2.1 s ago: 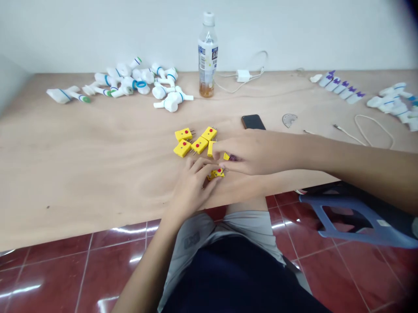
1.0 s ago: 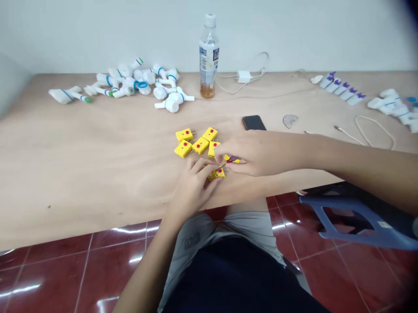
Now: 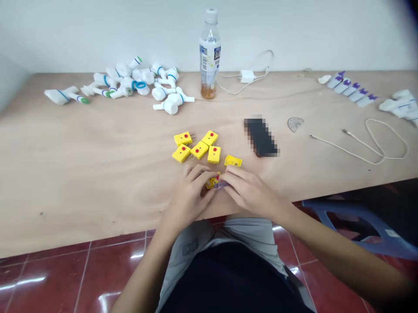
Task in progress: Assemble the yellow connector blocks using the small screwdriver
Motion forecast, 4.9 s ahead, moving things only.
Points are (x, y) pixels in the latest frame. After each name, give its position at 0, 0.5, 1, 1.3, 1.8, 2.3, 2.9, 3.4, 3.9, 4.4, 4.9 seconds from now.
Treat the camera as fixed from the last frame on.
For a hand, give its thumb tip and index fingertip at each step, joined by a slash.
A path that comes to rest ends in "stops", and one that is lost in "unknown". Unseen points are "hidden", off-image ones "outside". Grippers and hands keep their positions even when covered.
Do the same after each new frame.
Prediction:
small purple-handled screwdriver: (221, 184) (254, 159) (241, 165) (237, 166) (240, 166) (243, 156) (241, 160) (247, 162) (246, 157) (260, 157) (230, 163)
open yellow connector block: (213, 181) (214, 181) (215, 181) (215, 181) (215, 182) (208, 184) (205, 186) (209, 184) stops
yellow connector cover: (233, 162) (233, 162) (233, 162) (233, 162) (233, 162) (233, 162) (233, 162) (233, 162) (237, 156) (235, 156) (231, 153)
left hand: (215, 184)/(220, 176) (219, 186)/(221, 176) (219, 185)/(223, 178) (219, 184)/(223, 177) (219, 184)/(222, 177) (213, 185)/(217, 179) (205, 189)/(210, 178) (206, 177)/(213, 171) (200, 156)/(207, 154) (192, 174)/(196, 178) (196, 168)/(206, 168)
right hand: (224, 184)/(220, 185) (245, 160)/(242, 168) (233, 164)/(231, 170) (230, 166)/(229, 171) (232, 166)/(230, 171) (239, 150)/(237, 156) (240, 157)/(236, 159) (244, 161)/(241, 164) (243, 160)/(240, 159) (255, 157)/(250, 158) (234, 162)/(227, 165)

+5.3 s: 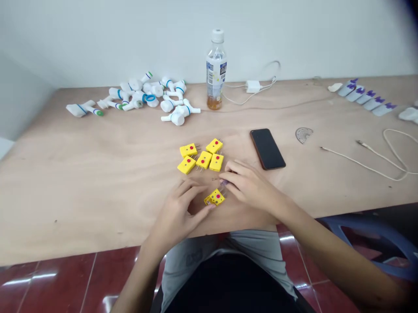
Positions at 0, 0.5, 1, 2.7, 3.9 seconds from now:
small purple-handled screwdriver: (225, 183) (228, 184) (265, 174) hidden (229, 189)
left hand: (210, 202)/(210, 189) (215, 203)/(226, 193) (220, 204)/(225, 196) stops
right hand: (224, 180)/(219, 183) (226, 182)/(223, 186) (278, 153)/(276, 185) (228, 189)/(218, 199) (225, 191)/(224, 199)

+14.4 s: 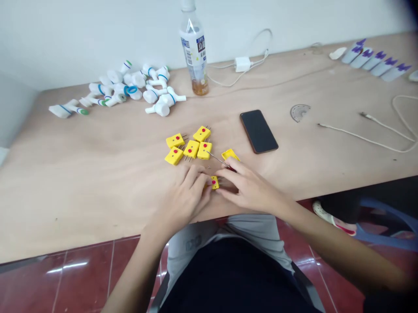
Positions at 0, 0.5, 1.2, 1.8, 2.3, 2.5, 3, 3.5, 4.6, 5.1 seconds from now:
small purple-handled screwdriver: (227, 165) (227, 166) (234, 162) (229, 181) (227, 181) (225, 181) (215, 183) (202, 185) (207, 179) (215, 165)
open yellow connector block: (212, 183) (213, 183) (210, 184) (207, 183) stops
left hand: (209, 186)/(210, 188) (209, 186)/(211, 188) (213, 190)/(215, 178) (211, 187)/(211, 183) (211, 187)/(211, 184) (211, 187)/(211, 184) (211, 187)/(211, 182) (211, 187)/(211, 180) (211, 186)/(210, 173) (208, 186)/(207, 176)
right hand: (218, 189)/(214, 179) (219, 190)/(216, 181) (237, 168)/(226, 159) (233, 184)/(240, 190) (231, 183)/(237, 188) (231, 182)/(238, 189) (205, 178)/(214, 186) (203, 181)/(208, 189) (203, 179)/(205, 183) (205, 177)/(215, 181)

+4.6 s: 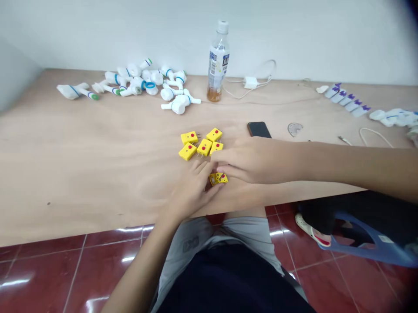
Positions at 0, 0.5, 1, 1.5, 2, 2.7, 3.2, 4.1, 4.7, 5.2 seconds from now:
small purple-handled screwdriver: (226, 171) (240, 157) (234, 164) (235, 177) (242, 178) (241, 180) (249, 158) (241, 163) (232, 167) (230, 168)
open yellow connector block: (218, 178) (218, 178) (220, 176) (223, 176) (227, 176) (226, 178) stops
left hand: (221, 182)/(221, 169) (220, 181)/(221, 171) (219, 180)/(223, 181) (217, 179)/(219, 181) (215, 166)/(216, 169) (221, 176)/(226, 172) (227, 183)/(229, 174) (226, 183)/(228, 174) (227, 182)/(227, 175) (225, 183)/(224, 171)
right hand: (223, 170)/(222, 175) (230, 166)/(238, 172) (227, 184)/(221, 174) (229, 180)/(227, 178) (235, 179)/(232, 178) (231, 184)/(227, 178) (246, 143)/(242, 162) (231, 151)/(235, 169) (229, 169)/(243, 178) (230, 168)/(231, 177)

